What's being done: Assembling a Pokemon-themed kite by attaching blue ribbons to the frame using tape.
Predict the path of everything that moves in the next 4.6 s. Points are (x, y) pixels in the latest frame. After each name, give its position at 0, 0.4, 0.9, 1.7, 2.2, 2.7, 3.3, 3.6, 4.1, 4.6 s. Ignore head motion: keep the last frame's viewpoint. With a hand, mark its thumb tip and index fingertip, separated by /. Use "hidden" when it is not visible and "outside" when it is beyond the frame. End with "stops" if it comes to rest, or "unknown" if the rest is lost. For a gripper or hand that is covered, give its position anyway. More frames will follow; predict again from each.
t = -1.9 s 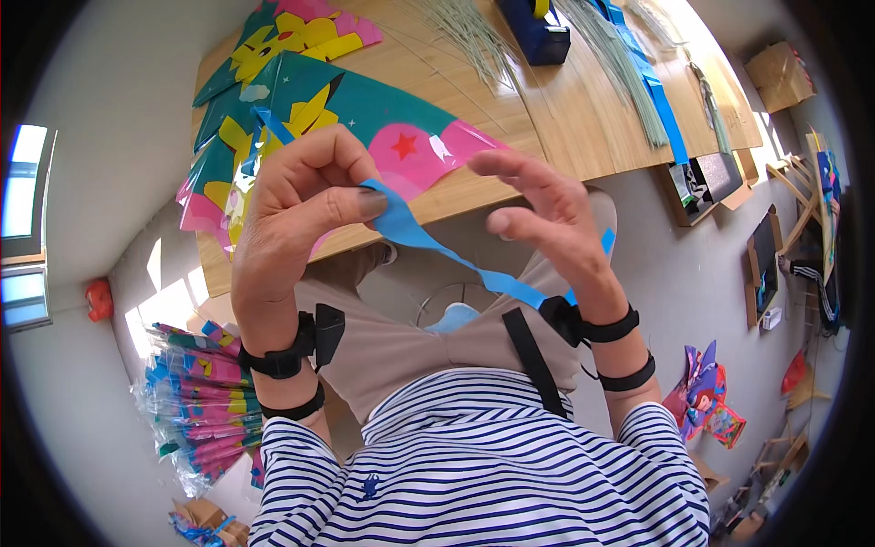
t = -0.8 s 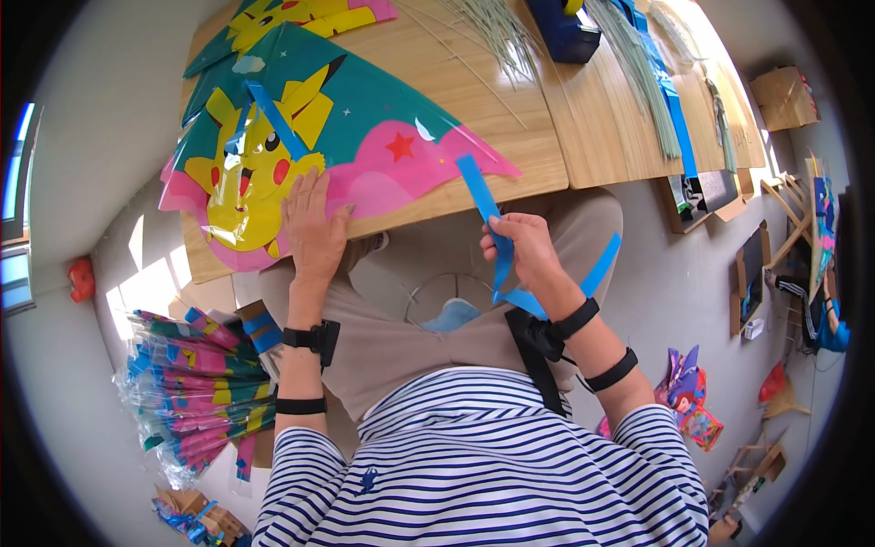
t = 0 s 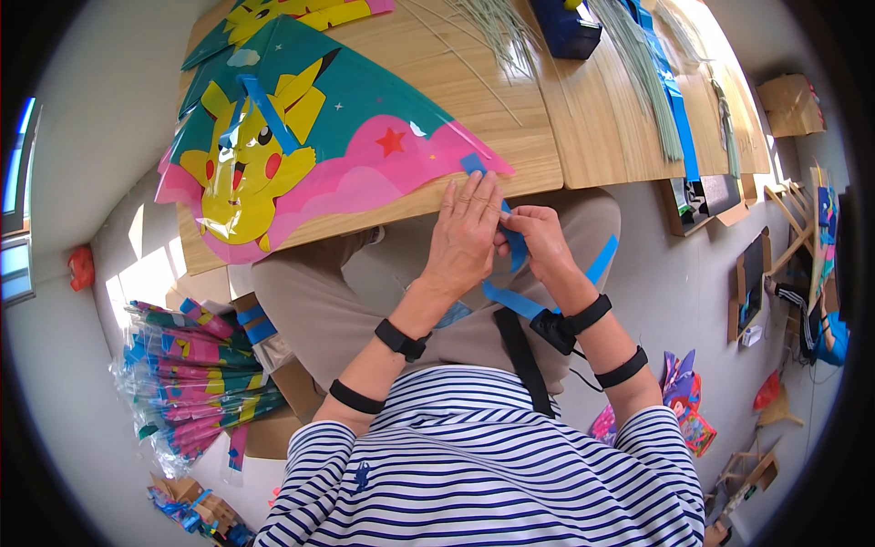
right hand: (502, 214)/(498, 224) (503, 213)/(501, 223) (506, 214)/(503, 224) (525, 196)/(533, 198) (584, 10)/(588, 20) (590, 28)/(592, 35) (596, 46)/(586, 53) (591, 44)/(589, 44) (585, 56)/(585, 57) (480, 125)/(484, 127)

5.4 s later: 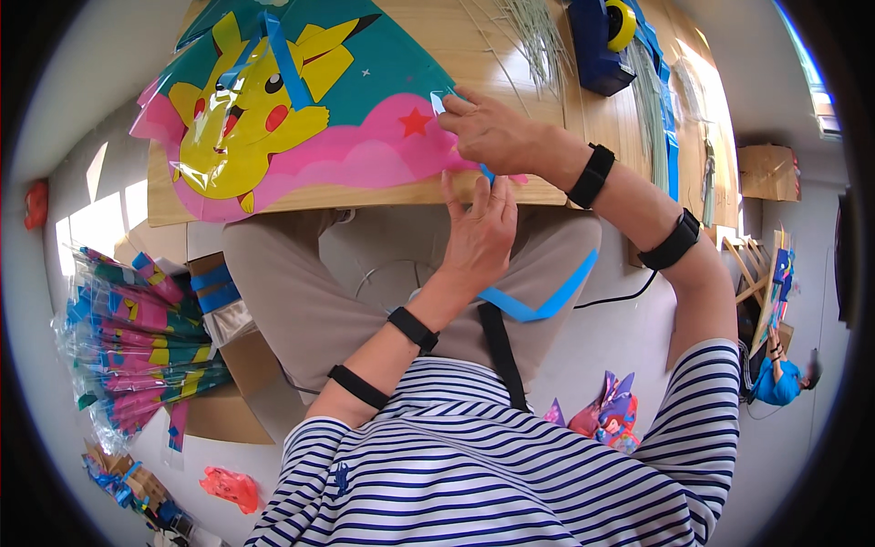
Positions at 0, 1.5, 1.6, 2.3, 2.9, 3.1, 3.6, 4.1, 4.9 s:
Pikachu kite sheet: (308, 109) (308, 109) (308, 109) (287, 98) (407, 79) (413, 76) (372, 81) (369, 98) (397, 79)
blue ribbon: (503, 301) (506, 295) (507, 296) (463, 324) (441, 255) stops
blue ribbon: (280, 52) (280, 52) (280, 52) (280, 52) (280, 52) (425, 33) (360, 85) (337, 121) (365, 87)
left hand: (498, 231)/(507, 187) (501, 229)/(508, 190) (501, 228)/(508, 190) (476, 228)/(485, 176) (439, 212)/(423, 162) (447, 141)/(430, 98) (307, 110)/(313, 101) (287, 184)/(290, 162) (314, 158)/(318, 129)
right hand: (477, 152)/(479, 151) (490, 154)/(507, 149) (488, 155)/(507, 152) (500, 140)/(509, 139) (671, 52)/(669, 40) (655, 69)/(652, 57) (504, 119)/(512, 115) (436, 161)/(426, 127) (520, 78)/(552, 60)

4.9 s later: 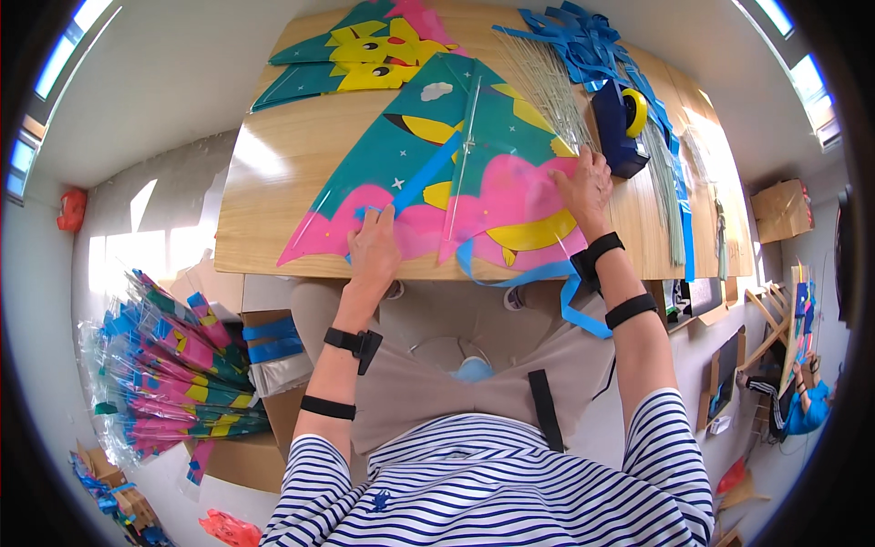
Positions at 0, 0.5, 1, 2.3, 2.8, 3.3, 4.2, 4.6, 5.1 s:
Pikachu kite sheet: (454, 171) (480, 158) stops
blue ribbon: (424, 175) (449, 163) (442, 190) (327, 322) (337, 346) (360, 354) (371, 359) (356, 386) (352, 369)
left hand: (384, 235)/(389, 210) (420, 227)/(425, 204) (433, 240)/(431, 216) (326, 383)/(325, 374) (301, 358)/(297, 351) (343, 293)/(332, 288) (337, 307)/(327, 294) (319, 282)/(319, 281) (313, 254)/(314, 262)
right hand: (556, 170)/(581, 152) (618, 129)/(617, 128) (475, 234)/(477, 242) (343, 374)/(317, 356) (374, 393)/(374, 389) (377, 403)/(382, 396) (348, 293)/(352, 297) (335, 263)/(337, 269) (353, 260)/(350, 235)

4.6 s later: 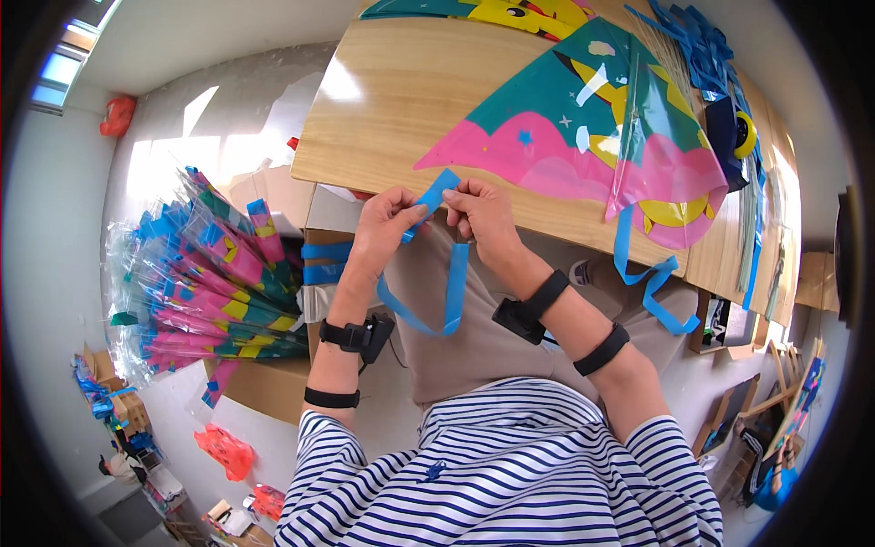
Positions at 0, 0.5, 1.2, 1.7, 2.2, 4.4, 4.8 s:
blue ribbon: (424, 328) (420, 305) (418, 300) (412, 302) (418, 323) (410, 292) (412, 293)
left hand: (424, 209)/(422, 208) (418, 178)/(416, 186) (420, 183)/(420, 193) (418, 192)/(415, 198) (434, 198)/(447, 178) stops
right hand: (447, 193)/(448, 199) (464, 194)/(468, 166) (450, 208)/(446, 165) (447, 206)/(446, 166) (446, 201)/(449, 166) (448, 206)/(452, 169) (457, 198)/(452, 161)

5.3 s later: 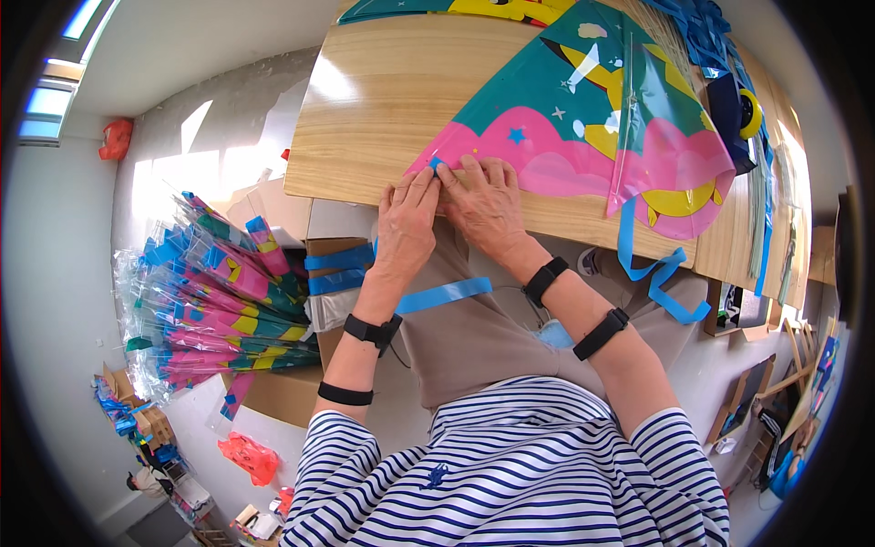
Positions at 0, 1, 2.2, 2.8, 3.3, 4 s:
left hand: (429, 208)/(434, 179) (415, 204)/(425, 180) (406, 211)/(420, 181) (406, 210)/(420, 182) (406, 210)/(420, 180) (422, 208)/(433, 183)
right hand: (449, 203)/(444, 166) (630, 137)/(645, 117) (746, 160)/(743, 161) (742, 174)/(737, 176) (730, 168)/(728, 171) (594, 117)/(597, 123)

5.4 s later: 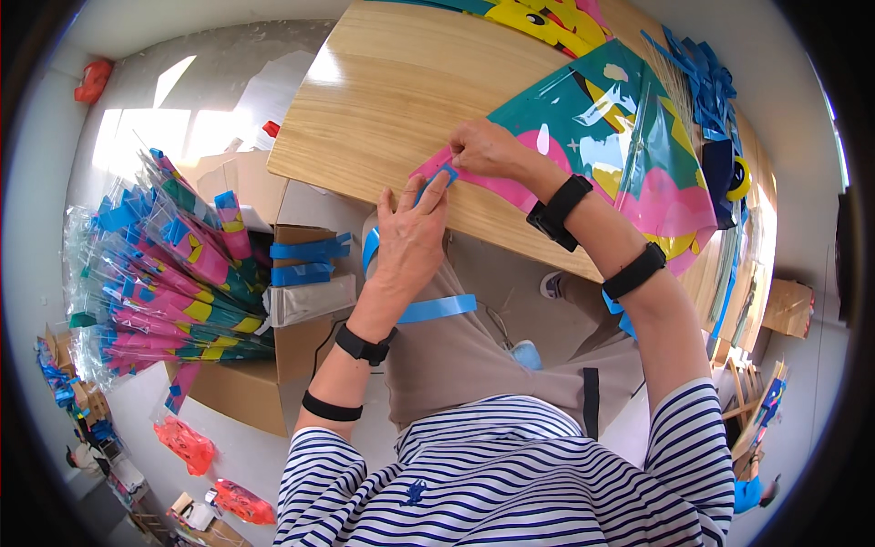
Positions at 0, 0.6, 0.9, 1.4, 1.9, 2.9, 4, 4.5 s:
Pikachu kite sheet: (608, 144) (608, 144) (608, 144) (608, 144) (608, 144) (567, 136) (546, 146) (513, 54)
blue ribbon: (417, 310) (417, 311) (417, 311) (416, 311) (425, 321) (458, 318) stops
right hand: (456, 164)/(459, 158) (452, 160)/(470, 161) (466, 133)/(487, 129) (453, 162)/(470, 152) (485, 166)/(499, 162) (545, 219)/(543, 212) unknown

